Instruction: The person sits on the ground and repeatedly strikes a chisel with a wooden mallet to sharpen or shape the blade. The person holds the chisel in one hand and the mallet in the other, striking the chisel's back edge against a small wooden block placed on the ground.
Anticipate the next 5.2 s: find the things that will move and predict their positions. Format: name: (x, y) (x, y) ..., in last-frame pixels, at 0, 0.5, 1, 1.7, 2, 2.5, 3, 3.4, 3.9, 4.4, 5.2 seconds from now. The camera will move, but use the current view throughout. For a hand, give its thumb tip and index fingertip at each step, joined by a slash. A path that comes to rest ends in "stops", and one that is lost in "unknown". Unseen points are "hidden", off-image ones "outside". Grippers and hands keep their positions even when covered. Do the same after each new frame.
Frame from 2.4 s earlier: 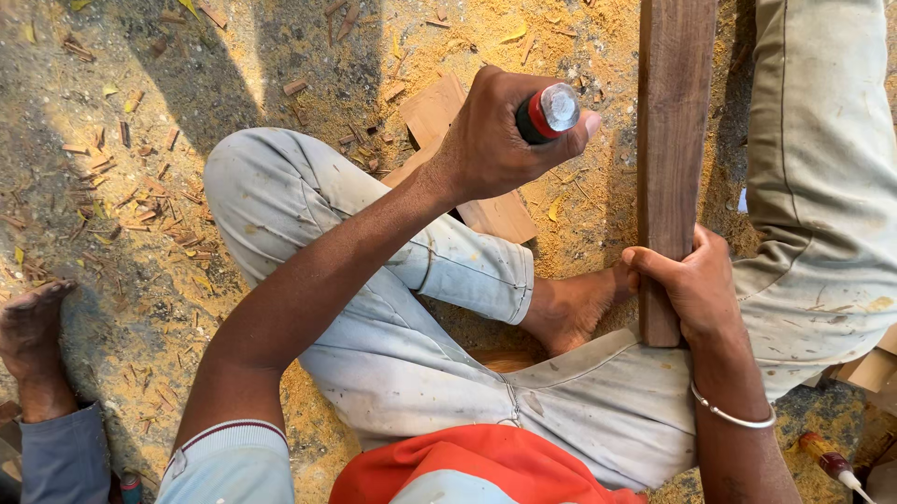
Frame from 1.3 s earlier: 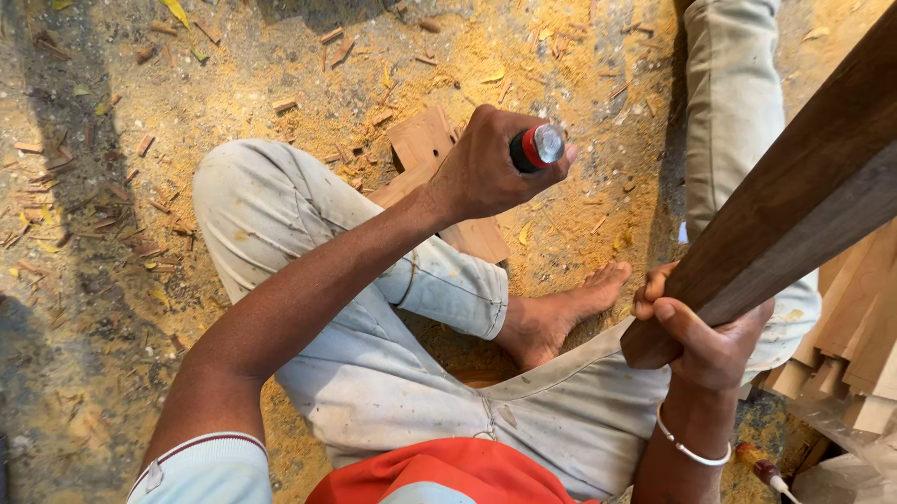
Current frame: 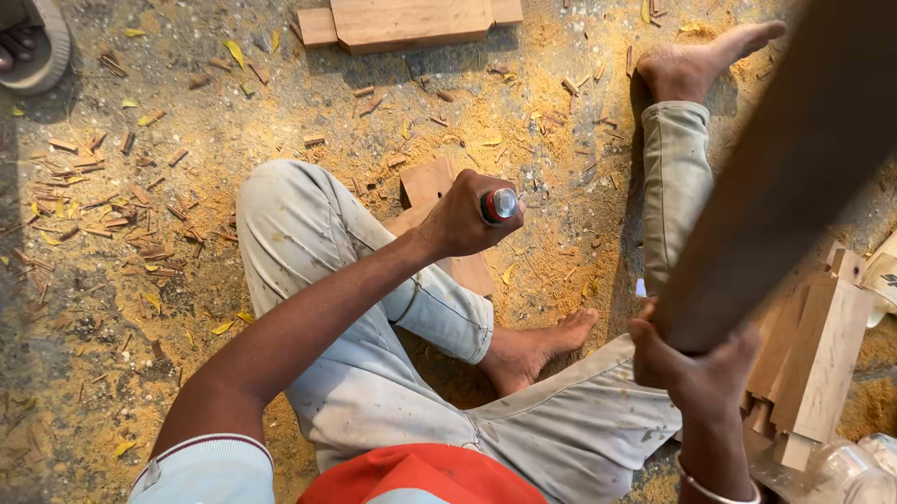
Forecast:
chisel with red and green handle: (491, 209) (490, 210) (457, 163) (482, 181) (496, 179) (471, 195) (466, 189) (442, 136) (536, 167) (522, 173) (594, 180)
dark wooden bar mallet: (778, 182) (773, 188) (599, 237) (639, 236) (746, 293) (759, 234) (770, 193) (596, 206) (630, 229) (718, 289) (628, 236)
left hand: (525, 208)/(493, 215) (523, 212)/(494, 218) (502, 147)/(468, 173) (521, 182)/(482, 196) (528, 184)/(493, 194) (505, 193)/(472, 203) (499, 188)/(464, 197) (490, 128)/(471, 152) (565, 173)/(538, 180) (543, 185)/(520, 189) (619, 188)/(590, 194)
right hand: (640, 326)/(663, 311) (608, 309)/(638, 298) (547, 334)/(560, 329) (565, 333)/(570, 327) (656, 324)/(664, 293) (627, 294)/(659, 279) (615, 282)/(642, 270) (562, 313)/(584, 303) (569, 328)/(581, 323) (626, 290)/(633, 290) (588, 306)/(590, 309)

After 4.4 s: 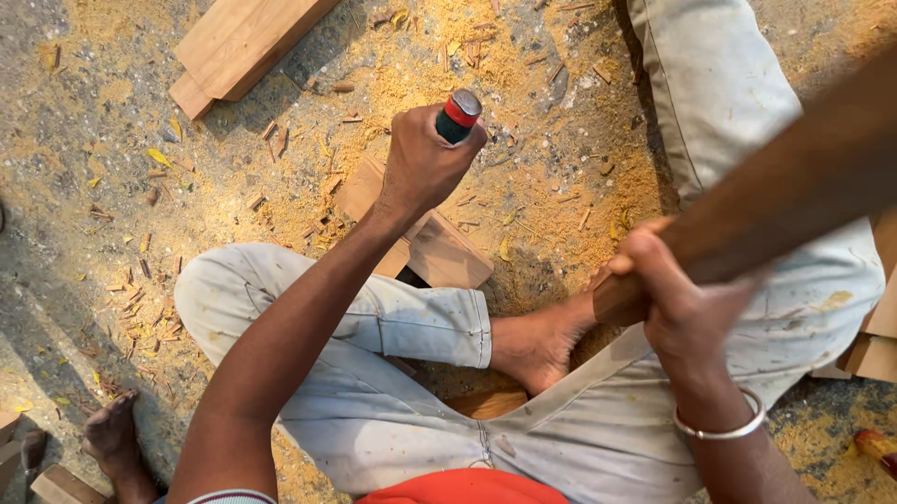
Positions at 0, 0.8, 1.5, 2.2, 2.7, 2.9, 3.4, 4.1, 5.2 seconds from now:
chisel with red and green handle: (448, 129) (494, 125) (465, 127) (434, 156) (322, 229) (339, 248) (364, 239) (369, 189) hidden
dark wooden bar mallet: (771, 196) (623, 146) (643, 150) (579, 162) (584, 165) (566, 165) (585, 155) (493, 146) (396, 226)
left hand: (480, 131)/(458, 148) (532, 121)/(503, 142) (490, 130)/(473, 148) (473, 152)/(453, 168) (381, 197)/(355, 227) (385, 222)/(362, 246) (403, 216)/(381, 243) (390, 141)/(381, 177) (359, 201)/(326, 190)
right hand: (616, 244)/(633, 236) (590, 265)/(600, 263) (599, 271)/(615, 259) (594, 294)/(612, 262) (587, 286)/(609, 260) (579, 290)/(602, 267) (578, 291)/(599, 253) (532, 312)/(556, 267) (527, 273)/(559, 250)

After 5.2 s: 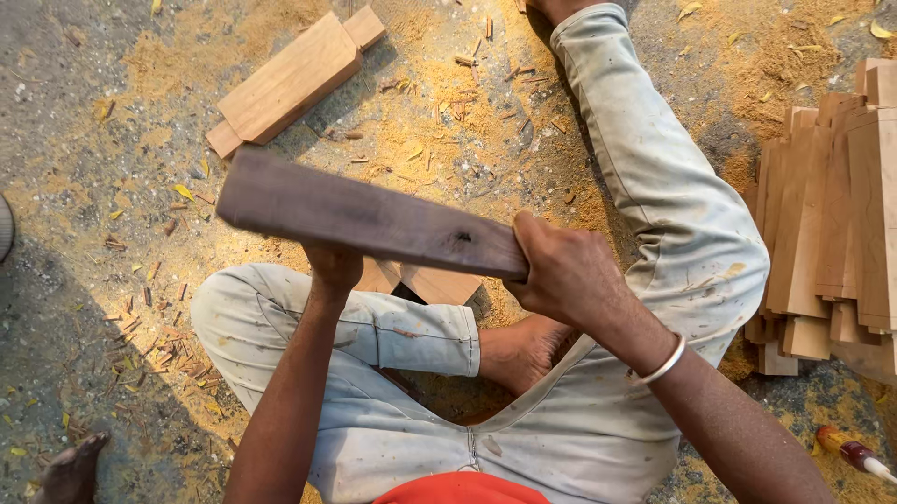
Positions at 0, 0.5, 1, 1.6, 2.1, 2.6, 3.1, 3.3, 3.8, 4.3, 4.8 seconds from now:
chisel with red and green handle: hidden (304, 214) (316, 216) (311, 238) (310, 237) (296, 273) hidden hidden hidden (275, 241) (290, 232)
dark wooden bar mallet: (399, 227) (502, 173) (509, 171) (508, 170) (314, 121) (413, 178) (334, 203) (397, 206) (387, 208) (489, 157) (499, 151)
left hand: (367, 214)/(339, 207) (301, 178)/(298, 206) (325, 190)/(324, 214) (336, 220)/(322, 246) (343, 223)/(333, 238) (329, 246)/(321, 248) (327, 254)/(320, 259) (325, 256)/(319, 263) (329, 253)/(321, 265) (275, 232)/(271, 252) (297, 218)/(295, 241)
right hand: (506, 272)/(531, 249) (547, 230)/(558, 209) (452, 239)/(476, 201) (494, 192)/(532, 174) (418, 210)/(422, 152) (425, 183)/(418, 142) (397, 220)/(403, 178) (409, 208)/(406, 175) (398, 201)/(408, 179) (500, 200)/(518, 163) (443, 217)/(464, 157)

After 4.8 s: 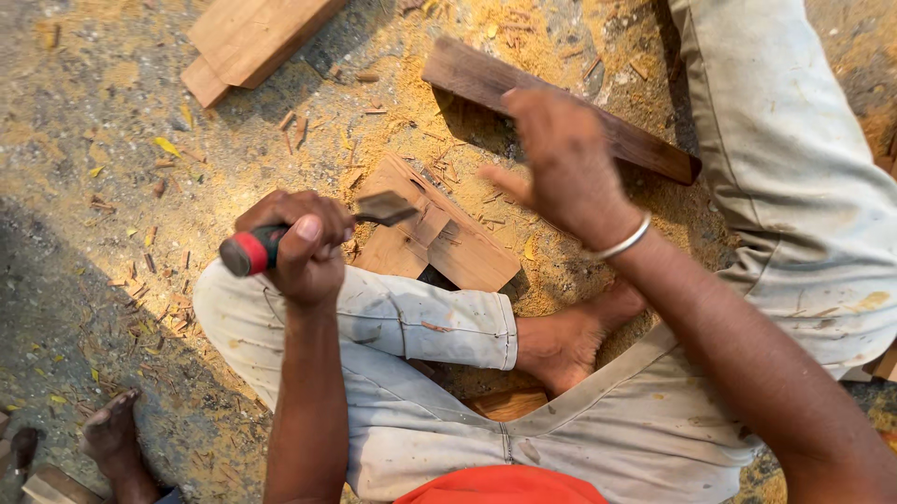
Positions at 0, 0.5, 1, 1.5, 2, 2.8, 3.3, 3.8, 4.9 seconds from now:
chisel with red and green handle: (301, 234) (622, 140) (669, 109) (650, 109) (592, 125) (365, 172) (441, 159) (500, 92) (481, 111)
dark wooden bar mallet: (561, 111) (561, 111) (561, 111) (561, 111) (561, 111) (561, 111) (569, 102) (679, 91) (665, 133)
left hand: (309, 219)/(308, 240) (171, 315)/(136, 299) (384, 301)/(376, 288) (355, 297)/(345, 278) (348, 320)/(337, 296) (331, 113)/(327, 145) (486, 162)/(451, 170) (522, 100)/(498, 110) (517, 113)/(489, 127)
right hand: (485, 189)/(517, 113) (575, 197)/(571, 216) (607, 159)/(594, 172) (594, 159)/(582, 177) (557, 179)/(551, 199) (463, 245)/(451, 224) (579, 152)/(626, 109) (650, 127)/(666, 123) (620, 239)/(637, 223)

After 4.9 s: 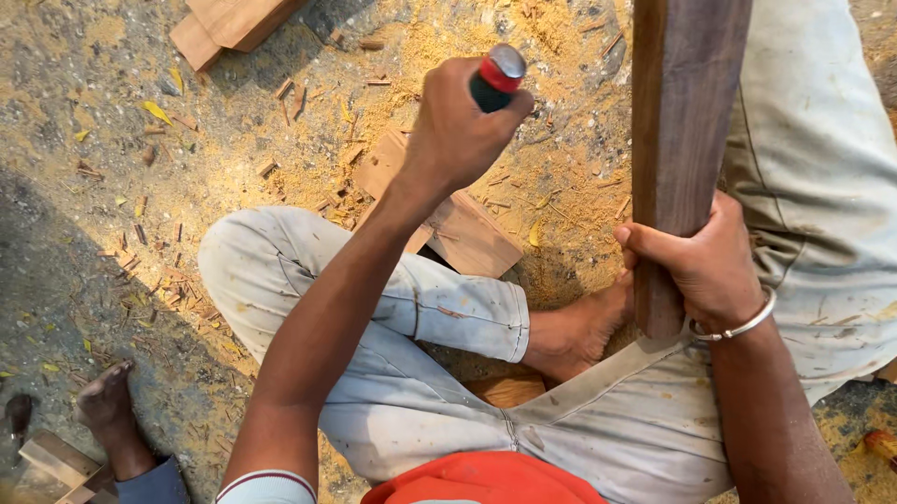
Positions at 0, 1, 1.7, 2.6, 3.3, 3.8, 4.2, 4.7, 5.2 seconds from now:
chisel with red and green handle: (488, 92) (384, 56) (344, 168) (176, 332) (437, 169) (434, 171) (440, 160) (424, 178) (404, 190)
dark wooden bar mallet: (681, 126) (687, 151) (653, 118) (657, 128) (656, 126) (652, 126) (688, 95) (550, 168) (795, 463)
left hand: (525, 97)/(495, 110) (451, 55)/(420, 61) (425, 198)/(403, 173) (198, 306)/(207, 324) (500, 167)/(445, 193) (496, 165)/(441, 191) (496, 153)/(448, 189) (462, 168)/(451, 168) (450, 181)/(414, 207)
right hand: (624, 234)/(643, 218) (647, 244)/(654, 231) (625, 217)/(640, 198) (623, 210)/(640, 194) (629, 221)/(644, 207) (627, 224)/(642, 208) (649, 213)/(667, 183) (646, 261)/(693, 225) (648, 360)/(715, 303)

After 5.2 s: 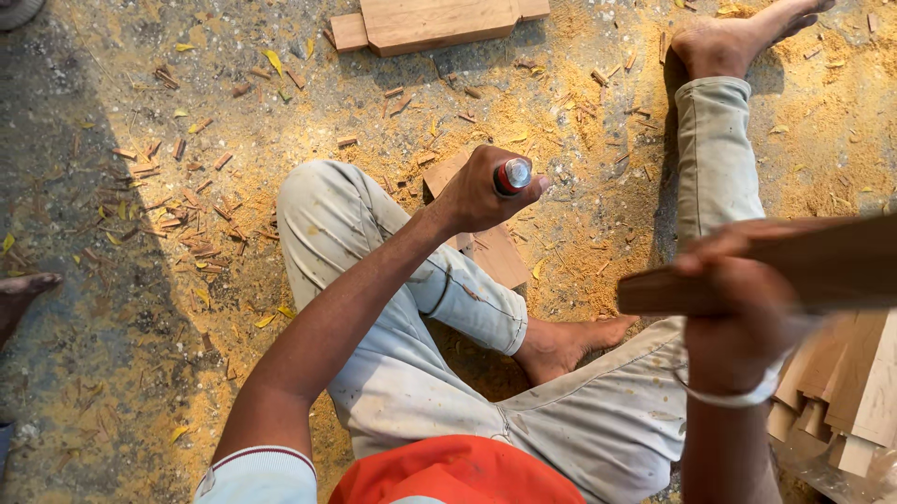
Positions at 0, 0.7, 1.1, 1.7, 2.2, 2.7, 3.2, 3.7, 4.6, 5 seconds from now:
chisel with red and green handle: (506, 181) (500, 183) (490, 182) (459, 156) (504, 192) (516, 202) (524, 204) (513, 207) (500, 196) (512, 164)
dark wooden bar mallet: (799, 269) (781, 187) (815, 250) (652, 228) (654, 227) (660, 225) (712, 210) (589, 221) (629, 213) (647, 227)
left hand: (547, 181)/(504, 197) (533, 184)/(510, 191) (527, 181)/(487, 196) (494, 141)/(471, 166) (547, 192)/(512, 206) (558, 204)/(525, 216) (562, 201)/(528, 215) (551, 199)/(525, 205) (546, 188)/(520, 202) (558, 164)/(522, 176)
right hand: (713, 255)/(745, 233) (665, 267)/(694, 242) (690, 241)/(724, 217) (597, 310)/(601, 299) (602, 318)/(601, 306) (603, 320)/(600, 307) (630, 312)/(634, 291) (642, 304)/(674, 294) (599, 303)/(624, 291) (601, 314)/(611, 307)

